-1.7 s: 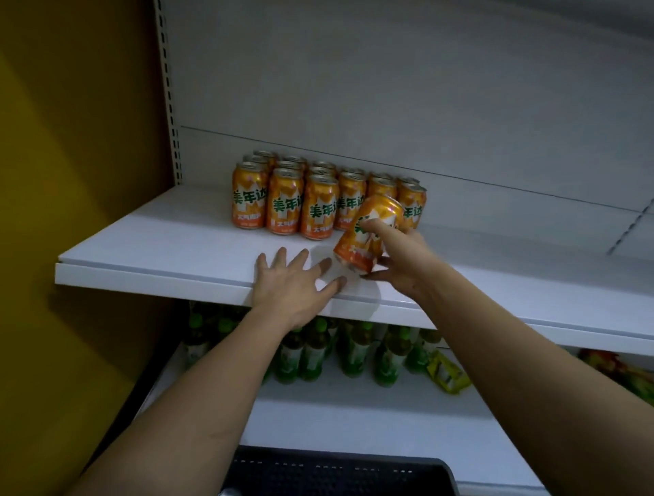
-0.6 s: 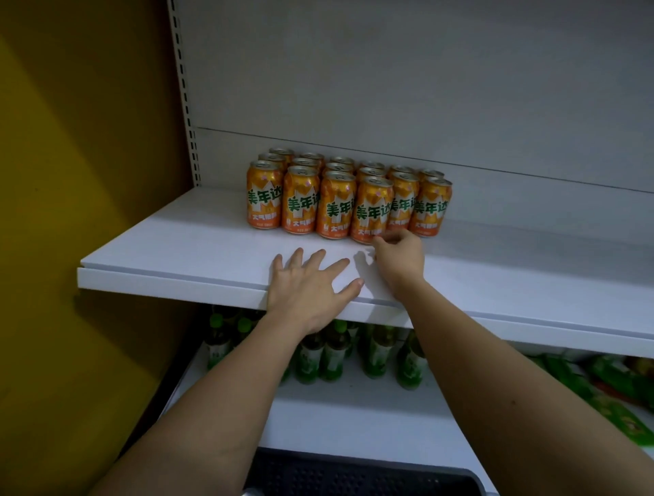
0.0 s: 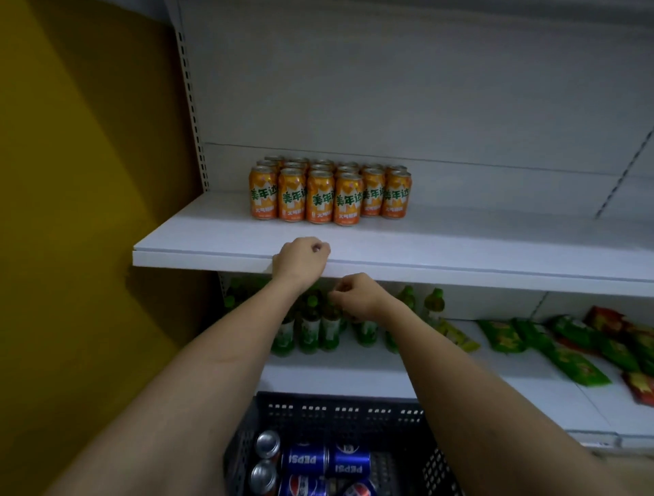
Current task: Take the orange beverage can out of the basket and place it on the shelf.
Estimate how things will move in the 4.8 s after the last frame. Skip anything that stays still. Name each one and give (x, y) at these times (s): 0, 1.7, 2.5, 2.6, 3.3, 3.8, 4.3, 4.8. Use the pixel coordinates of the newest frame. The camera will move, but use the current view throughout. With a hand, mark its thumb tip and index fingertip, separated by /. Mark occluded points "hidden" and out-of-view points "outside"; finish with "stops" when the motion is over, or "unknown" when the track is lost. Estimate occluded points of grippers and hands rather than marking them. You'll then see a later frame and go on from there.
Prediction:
orange Mirinda can: hidden outside outside (329, 488) (395, 289) (422, 230) (386, 198) (375, 199)
left hand: (325, 243)/(325, 253) outside (290, 494)/outside (299, 482)/(305, 489) (357, 264)/(357, 255) (367, 253)/(356, 241) (368, 255)/(361, 236) (368, 255)/(360, 237)
right hand: (331, 293)/(333, 301) outside outside outside (370, 309)/(386, 291) (410, 226)/(421, 226) (370, 199)/(391, 193) (362, 216)/(386, 201)

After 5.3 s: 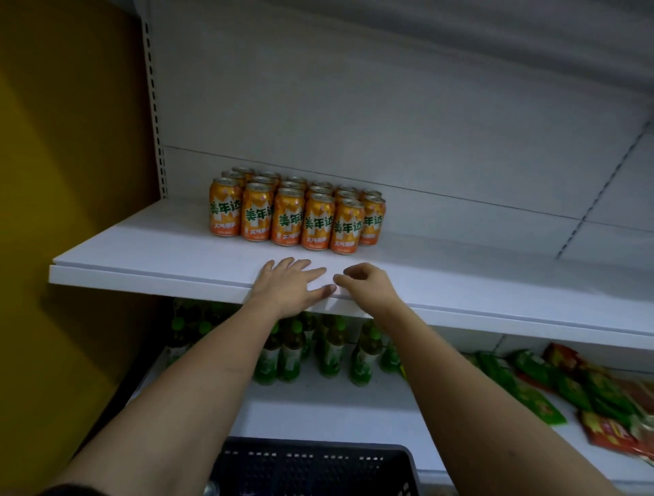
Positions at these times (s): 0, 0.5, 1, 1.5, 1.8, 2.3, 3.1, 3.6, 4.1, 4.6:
orange Mirinda can: outside outside outside outside outside outside (309, 431) (380, 297) (388, 239) (375, 230)
left hand: (334, 285)/(324, 265) (294, 312)/(296, 320) (221, 480)/(227, 495) outside outside outside (274, 378)/(283, 385) (338, 279)/(330, 270) (350, 287)/(341, 264) (349, 287)/(341, 264)
right hand: (335, 275)/(345, 271) (313, 345)/(318, 342) outside outside outside outside (315, 453)/(292, 428) (366, 291)/(366, 289) (376, 241)/(392, 229) (366, 237)/(384, 226)

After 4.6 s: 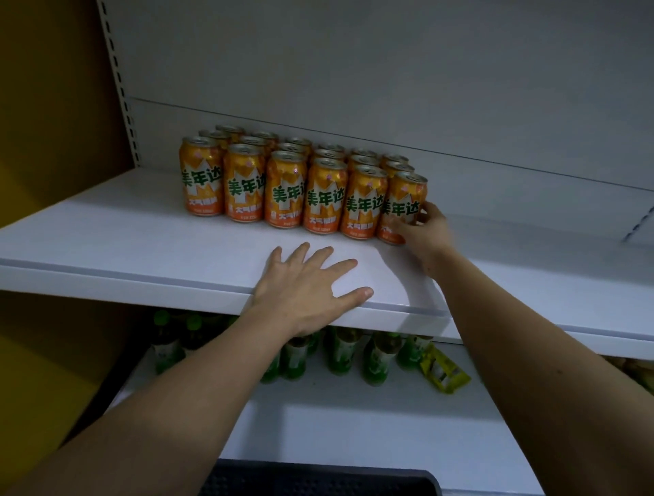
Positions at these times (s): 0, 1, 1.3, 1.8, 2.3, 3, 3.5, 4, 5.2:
orange Mirinda can: outside outside outside outside outside outside outside outside (186, 208)
left hand: (367, 289)/(355, 254) (354, 271)/(335, 262) (289, 287)/(292, 308) (222, 483)/outside outside unknown
right hand: (388, 216)/(412, 201) (374, 302)/(379, 296) (325, 365)/(333, 363) outside outside outside outside outside (156, 205)/(217, 197)

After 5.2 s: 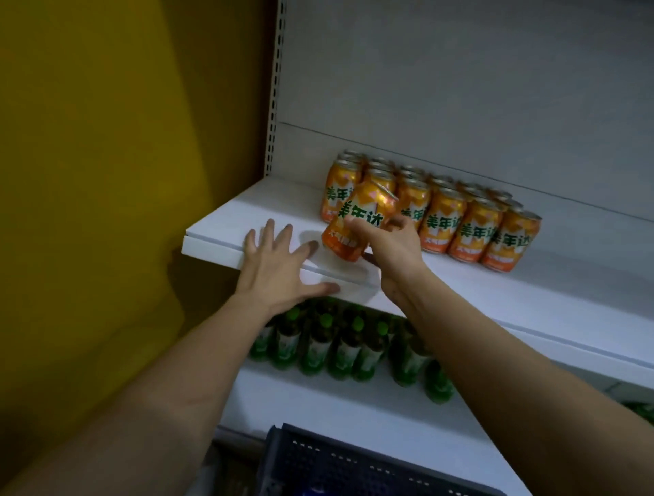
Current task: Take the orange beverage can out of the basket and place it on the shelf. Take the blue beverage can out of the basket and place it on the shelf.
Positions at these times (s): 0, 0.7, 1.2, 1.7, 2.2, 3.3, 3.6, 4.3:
orange Mirinda can: (360, 220) (333, 202) (338, 204) stops
left hand: (339, 285)/(313, 237) (339, 284)/(313, 238) (338, 283)/(313, 239) (345, 278)/(326, 285) (377, 458)/(372, 478) outside outside (487, 404)/(484, 405)
right hand: (346, 216)/(377, 214) (318, 203)/(351, 194) (321, 218)/(351, 210) (379, 277)/(379, 295) outside outside outside (536, 468)/(528, 444)

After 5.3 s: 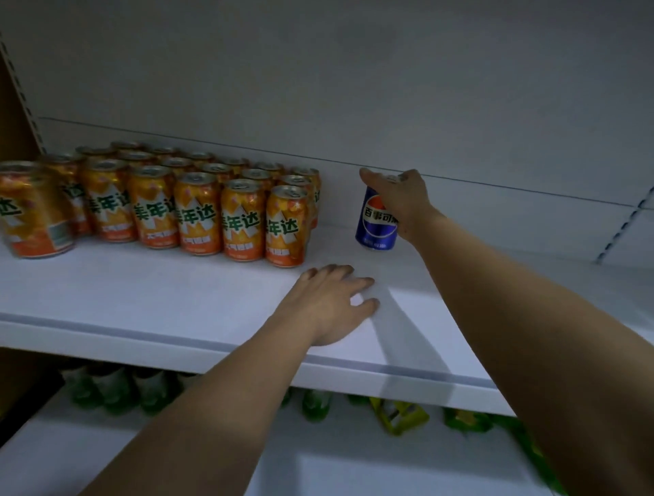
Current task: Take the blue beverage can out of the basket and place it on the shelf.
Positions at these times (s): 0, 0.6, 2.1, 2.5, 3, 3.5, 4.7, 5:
blue Pepsi can: (380, 211) (364, 208) hidden hidden hidden hidden (364, 207) (364, 207)
blue Pepsi can: outside outside outside outside outside outside (401, 360) (443, 265)
left hand: (376, 297)/(374, 274) (376, 296)/(373, 272) outside outside outside outside (324, 324)/(332, 310) (395, 312)/(391, 297)
right hand: (357, 169)/(388, 178) (346, 180)/(403, 175) outside outside outside outside (396, 339)/(426, 293) (434, 244)/(463, 217)

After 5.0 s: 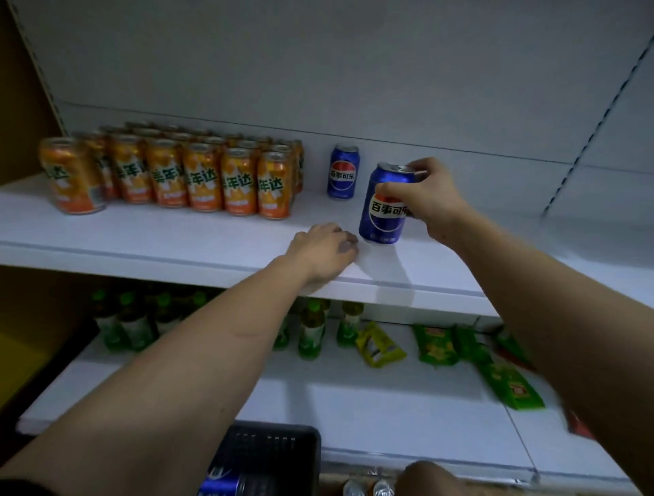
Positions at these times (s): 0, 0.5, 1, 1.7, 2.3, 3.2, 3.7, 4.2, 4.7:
blue Pepsi can: (386, 204) (375, 179) stops
blue Pepsi can: outside outside outside outside outside outside outside outside (339, 403)
left hand: (356, 244)/(356, 237) (367, 242)/(364, 227) (366, 243)/(363, 227) (275, 251)/(284, 243) outside outside outside outside (284, 296)/(281, 290)
right hand: (378, 187)/(403, 168) (371, 172)/(387, 157) (360, 179)/(384, 171) (329, 252)/(334, 261) outside outside outside outside (301, 328)/(296, 328)

